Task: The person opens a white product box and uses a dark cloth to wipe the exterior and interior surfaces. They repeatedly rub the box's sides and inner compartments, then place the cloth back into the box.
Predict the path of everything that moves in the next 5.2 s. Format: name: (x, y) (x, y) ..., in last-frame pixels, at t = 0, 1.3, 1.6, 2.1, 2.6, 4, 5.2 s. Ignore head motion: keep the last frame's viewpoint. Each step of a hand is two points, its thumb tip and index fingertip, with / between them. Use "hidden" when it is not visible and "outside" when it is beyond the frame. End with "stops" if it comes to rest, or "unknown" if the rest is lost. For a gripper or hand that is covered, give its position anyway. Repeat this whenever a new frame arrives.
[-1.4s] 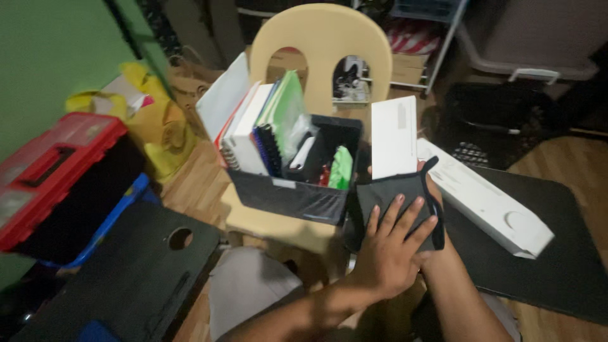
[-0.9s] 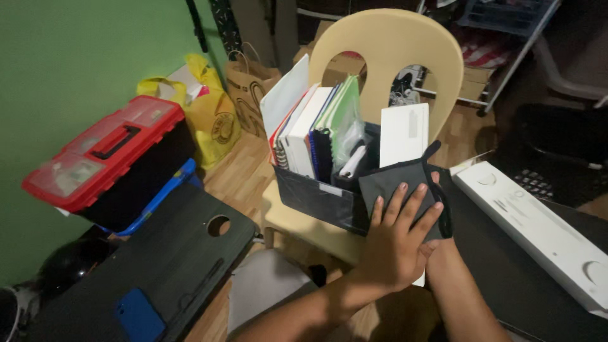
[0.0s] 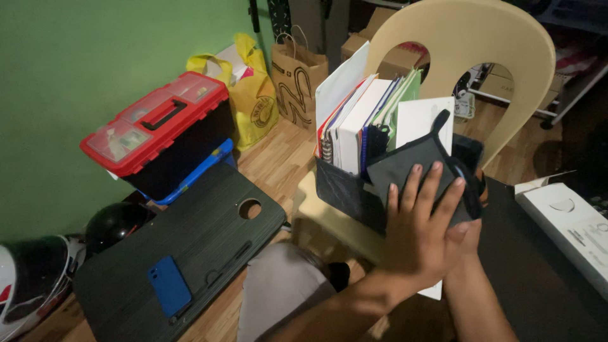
slim white watch band box: (421, 133) (385, 207) (378, 210) (364, 214) (349, 211) (341, 188) (339, 118)
dark gray cloth with blue lining: (421, 176) (371, 168) (362, 167) (347, 169) (323, 166) (317, 162) (336, 174)
left hand: (466, 226)/(458, 184) (379, 178)/(335, 146) (367, 177)/(328, 147) (346, 167)/(309, 140) (309, 156)/(292, 134) (301, 155)/(303, 146) (322, 167)/(322, 159)
right hand: (470, 191)/(453, 173) (402, 185)/(406, 153) (383, 194)/(395, 154) (372, 201)/(380, 161) (359, 208)/(363, 171) (344, 178)/(353, 140) (355, 119)/(369, 73)

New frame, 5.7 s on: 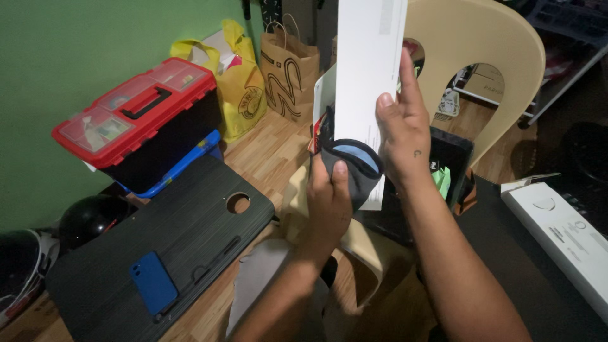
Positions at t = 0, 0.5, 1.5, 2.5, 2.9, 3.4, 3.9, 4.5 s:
slim white watch band box: (362, 103) (350, 112) (330, 159) (320, 157) (318, 166) (321, 180) (323, 173) (327, 153)
dark gray cloth with blue lining: (351, 171) (345, 168) (310, 154) (296, 147) (294, 140) (286, 137) (304, 137) (326, 153)
left hand: (339, 161)/(340, 154) (331, 159)/(330, 150) (296, 145)/(304, 133) (278, 138)/(287, 125) (274, 137)/(292, 122) (270, 131)/(265, 109) (294, 138)/(272, 104) (314, 151)/(296, 116)
right hand: (380, 99)/(403, 53) (366, 110)/(384, 69) (334, 152)/(338, 113) (307, 209)/(335, 140) (312, 212)/(310, 152) (334, 217)/(310, 176) (327, 203)/(310, 160) (335, 170)/(321, 161)

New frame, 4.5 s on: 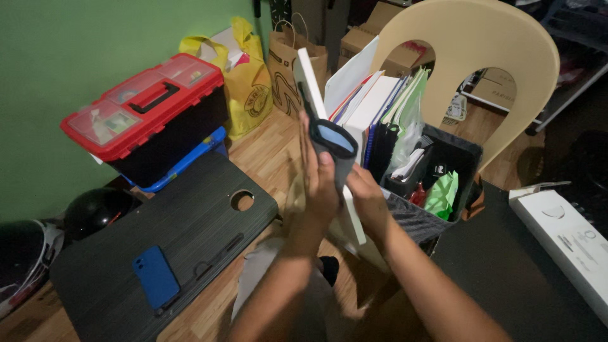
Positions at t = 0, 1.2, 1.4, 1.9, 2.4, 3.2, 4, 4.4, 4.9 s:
slim white watch band box: (334, 157) (328, 114) (328, 118) (339, 166) (332, 180) (327, 193) (322, 193) (313, 186) (301, 181)
dark gray cloth with blue lining: (334, 157) (360, 169) (359, 168) (329, 157) (301, 139) (282, 139) (253, 134) (257, 143) (266, 148)
left hand: (323, 154)/(305, 118) (345, 171)/(333, 133) (345, 168)/(331, 131) (319, 159)/(302, 124) (291, 140)/(270, 109) (277, 129)/(256, 110) (236, 120)/(254, 118) (255, 128)/(273, 120) (268, 143)/(281, 138)
right hand: (342, 174)/(328, 164) (361, 141)/(346, 139) (367, 142)/(347, 145) (344, 181)/(326, 166) (340, 206)/(323, 178) (346, 222)/(327, 195) (338, 214)/(326, 198) (323, 191)/(326, 157) (299, 193)/(303, 158)

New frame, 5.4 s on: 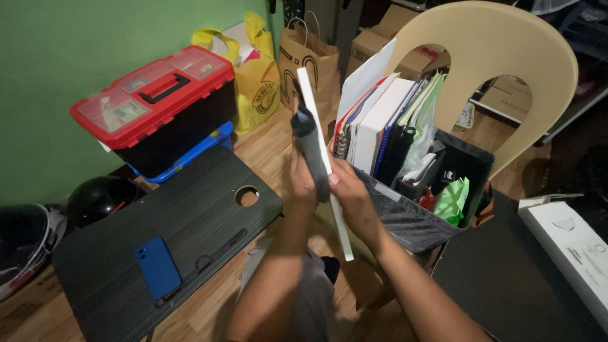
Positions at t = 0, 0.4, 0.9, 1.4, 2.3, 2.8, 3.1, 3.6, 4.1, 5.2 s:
slim white watch band box: (326, 166) (338, 153) (348, 118) (351, 102) (343, 124) (336, 155) (335, 170) (336, 190) (333, 197) (332, 198)
dark gray cloth with blue lining: (311, 150) (334, 153) (362, 169) (375, 180) (350, 166) (324, 148) (312, 139) (298, 134) (280, 132) (272, 132)
left hand: (301, 144)/(307, 133) (320, 144)/(313, 107) (346, 164)/(336, 120) (359, 176)/(349, 129) (334, 154)/(330, 124) (309, 138)/(300, 108) (300, 130)/(288, 102) (291, 124)/(276, 102) (272, 119)/(278, 122) (269, 128)/(278, 121)
right hand: (333, 175)/(319, 153) (347, 166)/(326, 160) (354, 162)/(347, 133) (366, 120)/(347, 102) (361, 135)/(340, 123) (345, 156)/(323, 153) (344, 168)/(326, 160) (346, 183)/(331, 182) (344, 192)/(333, 204) (348, 194)/(330, 193)

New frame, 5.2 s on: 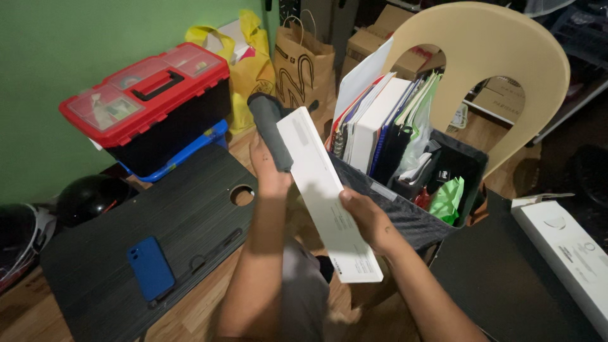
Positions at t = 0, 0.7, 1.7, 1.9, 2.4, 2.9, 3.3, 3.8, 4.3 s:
slim white watch band box: (329, 197) (329, 192) (337, 173) (338, 164) (347, 142) (346, 130) (352, 116) (358, 104) (359, 96)
dark gray cloth with blue lining: (269, 130) (294, 135) (313, 147) (316, 149) (326, 153) (328, 155) (333, 159) (340, 163) (341, 167)
left hand: (265, 126)/(275, 119) (277, 120)/(301, 121) (295, 130)/(308, 135) (298, 134)/(308, 140) (310, 139)/(316, 139) (311, 137)/(332, 142) (315, 141)/(334, 141) (325, 148)/(327, 145) (337, 154)/(340, 147)
right hand: (345, 193)/(326, 192) (344, 182)/(332, 193) (355, 164)/(347, 170) (357, 156)/(348, 162) (366, 136)/(356, 143) (367, 121)/(359, 133) (374, 110)/(365, 123) (381, 98)/(370, 115) (383, 88)/(368, 99)

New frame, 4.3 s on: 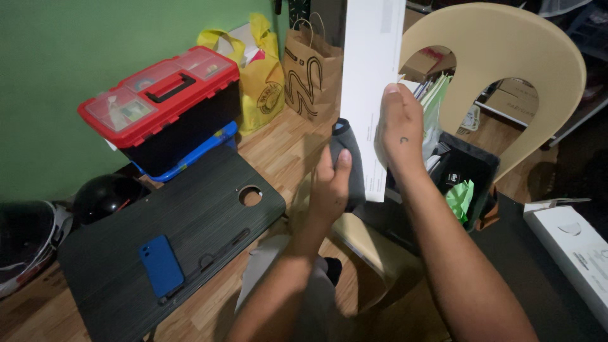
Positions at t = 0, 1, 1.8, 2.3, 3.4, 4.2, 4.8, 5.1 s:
slim white watch band box: (368, 95) (340, 133) (339, 172) (337, 179) (339, 182) (338, 202) (351, 174) (365, 151)
dark gray cloth with blue lining: (349, 165) (329, 154) (320, 144) (317, 144) (316, 145) (301, 133) (328, 142) (344, 150)
left hand: (345, 152)/(348, 146) (325, 140)/(329, 142) (317, 132)/(319, 133) (326, 132)/(317, 136) (326, 134)/(327, 129) (307, 122)/(311, 127) (335, 130)/(335, 130) (347, 145)/(342, 131)
right hand: (392, 87)/(376, 98) (358, 126)/(351, 136) (353, 164)/(348, 174) (349, 170)/(344, 179) (353, 172)/(348, 180) (352, 192)/(345, 203) (369, 167)/(362, 181) (385, 149)/(376, 164)

